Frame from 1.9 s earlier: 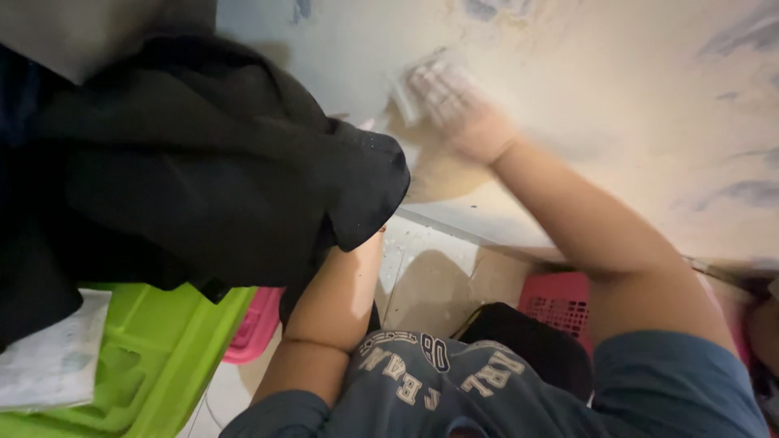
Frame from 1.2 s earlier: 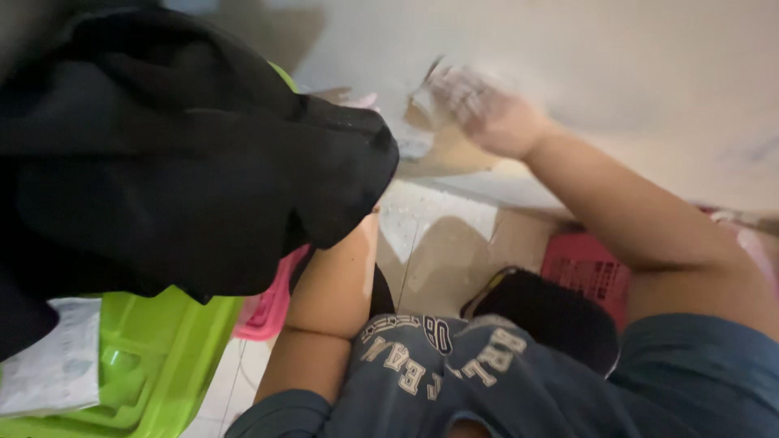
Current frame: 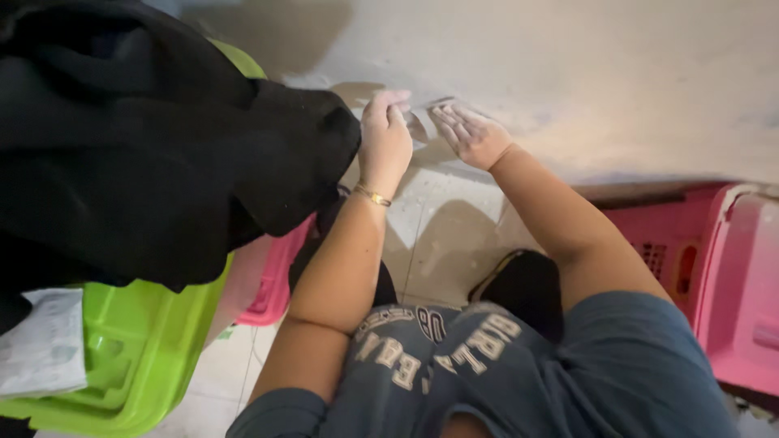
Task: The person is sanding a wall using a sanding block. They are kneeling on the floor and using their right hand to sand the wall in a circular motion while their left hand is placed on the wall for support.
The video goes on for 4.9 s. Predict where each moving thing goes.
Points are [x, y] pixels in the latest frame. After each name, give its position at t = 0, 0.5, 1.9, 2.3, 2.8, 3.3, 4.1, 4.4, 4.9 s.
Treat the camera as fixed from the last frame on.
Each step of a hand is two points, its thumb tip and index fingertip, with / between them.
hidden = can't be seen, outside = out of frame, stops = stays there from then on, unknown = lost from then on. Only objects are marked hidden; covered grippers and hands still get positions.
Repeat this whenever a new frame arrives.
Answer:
pale folded sandpaper sheet: [438, 119] [442, 126] [410, 130] [430, 128] [447, 127] [471, 143] [442, 133] [539, 95] outside
left hand: [391, 109]/[401, 98] [398, 112]/[409, 103] [386, 115]/[391, 107] [385, 117]/[391, 110] [392, 125]/[397, 117] [393, 127]/[394, 124] [397, 129]/[398, 129] [406, 129]/[404, 130] [423, 143]/[415, 147]
right hand: [457, 137]/[438, 115] [458, 142]/[443, 120] [430, 147]/[414, 128] [456, 153]/[436, 136] [466, 151]/[453, 133] [488, 151]/[471, 133] [465, 155]/[445, 134] [547, 116]/[527, 91] outside

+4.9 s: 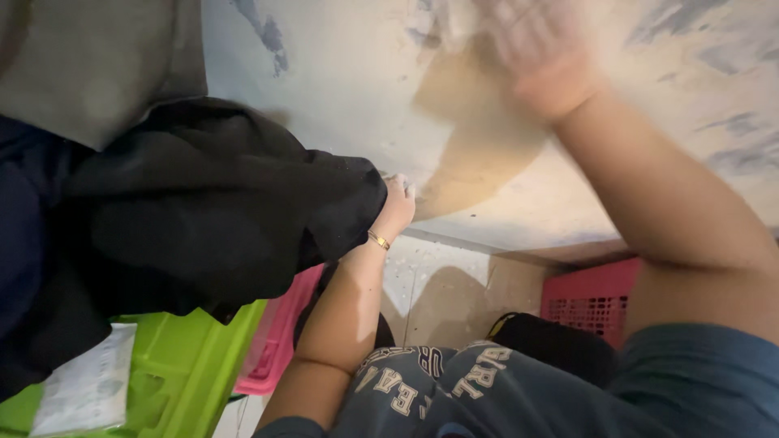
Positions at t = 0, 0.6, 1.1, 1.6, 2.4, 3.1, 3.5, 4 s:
pale folded sandpaper sheet: [481, 17] [476, 13] [470, 34] [449, 61] [464, 63] [678, 28] [630, 36] [568, 46]
left hand: [412, 187]/[404, 191] [417, 199]/[413, 201] [412, 188]/[409, 180] [414, 192]/[408, 192] [415, 194]/[409, 197] [422, 194]/[416, 190] [423, 194]/[419, 191] [422, 198]/[420, 196]
right hand: [512, 36]/[503, 6] [503, 59]/[481, 23] [490, 89]/[469, 45] [489, 79]/[455, 47] [507, 83]/[476, 49] [664, 68]/[670, 34] [696, 37]/outside [590, 81]/[574, 46]

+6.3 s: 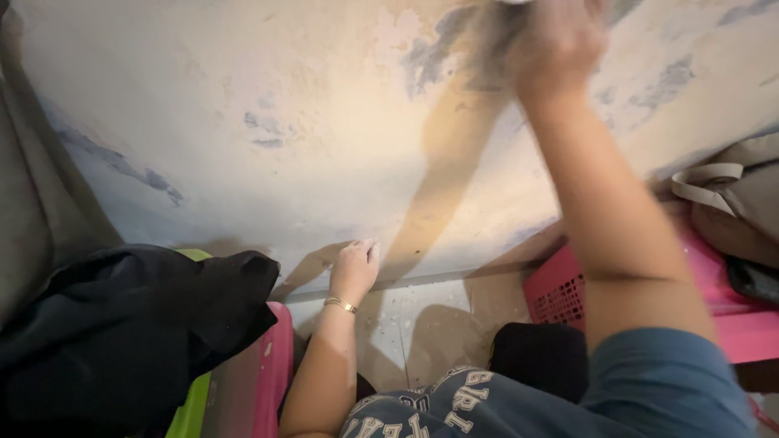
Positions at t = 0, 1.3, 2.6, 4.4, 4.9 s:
pale folded sandpaper sheet: [526, 4] [532, 2] [476, 21] [375, 9] outside
left hand: [376, 244]/[376, 242] [375, 246]/[374, 245] [381, 252]/[378, 250] [377, 42]/outside [375, 38]/outside
right hand: [520, 13]/outside [525, 14]/outside [501, 31]/outside unknown

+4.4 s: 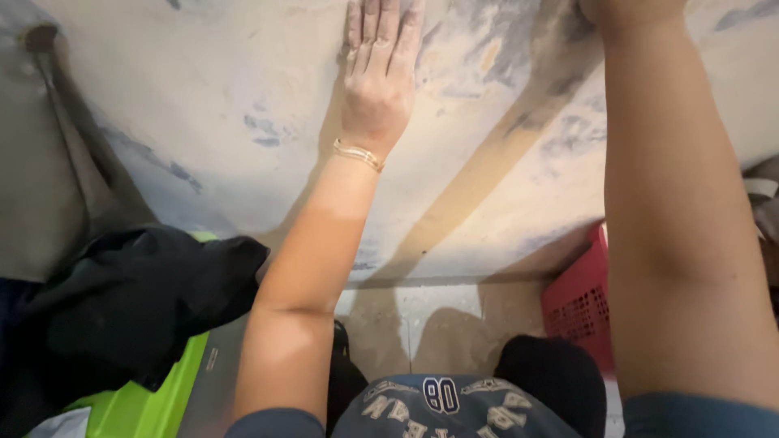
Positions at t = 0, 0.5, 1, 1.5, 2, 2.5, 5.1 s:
pale folded sandpaper sheet: [392, 22] [405, 7] outside outside outside [409, 3] outside
left hand: [396, 53]/[406, 2] [396, 49]/outside [408, 5]/outside [405, 24]/outside [404, 36]/outside [406, 40]/outside [387, 37]/outside

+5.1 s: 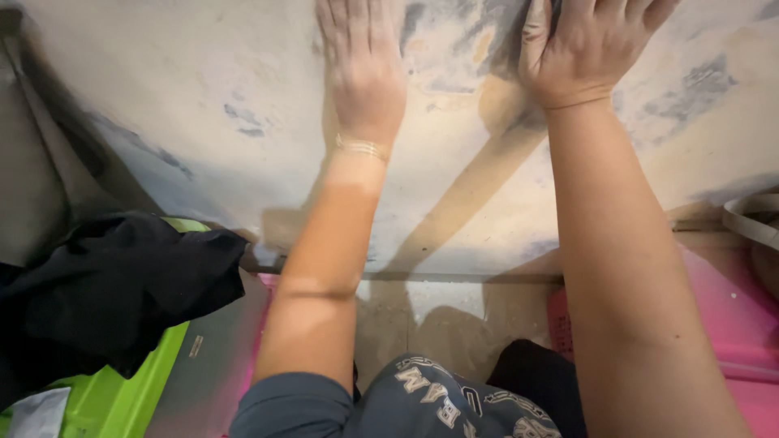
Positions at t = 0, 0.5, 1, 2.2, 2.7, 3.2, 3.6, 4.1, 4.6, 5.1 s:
pale folded sandpaper sheet: [375, 12] [362, 23] [364, 34] [385, 4] outside [400, 5] outside [403, 0] [412, 17] [419, 37]
left hand: [384, 56]/[373, 5] [375, 54]/[361, 16] [366, 70]/[356, 23] [398, 38]/outside [406, 48]/outside [402, 65]/[402, 3] [404, 47]/outside [410, 47]/outside [408, 61]/[411, 5] [424, 68]/[423, 13]

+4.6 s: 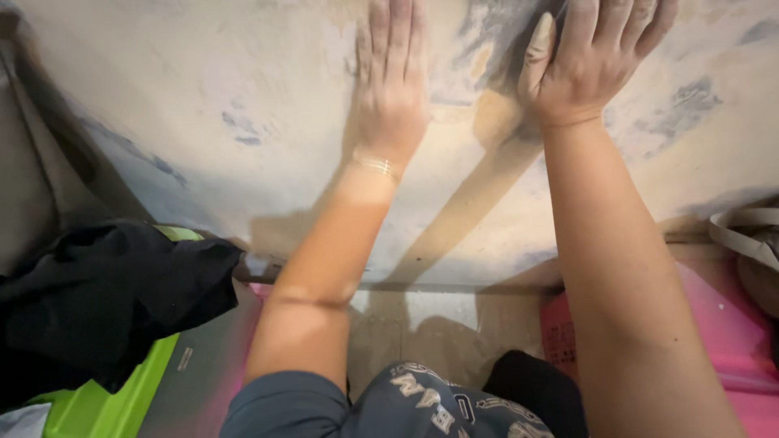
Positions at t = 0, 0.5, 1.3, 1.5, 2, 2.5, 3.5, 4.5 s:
pale folded sandpaper sheet: [411, 34] [417, 53] [393, 15] [399, 67] [398, 77] [382, 42] outside outside
left hand: [406, 76]/[411, 23] [421, 83]/[423, 31] [413, 46]/[405, 2] [398, 93]/[403, 41] [401, 97]/[405, 42] [387, 73]/[386, 20] [382, 41]/outside [345, 39]/outside
right hand: [548, 19]/outside [547, 25]/outside [540, 26]/outside [544, 31]/outside [543, 40]/outside [548, 41]/outside [553, 34]/outside [548, 33]/outside

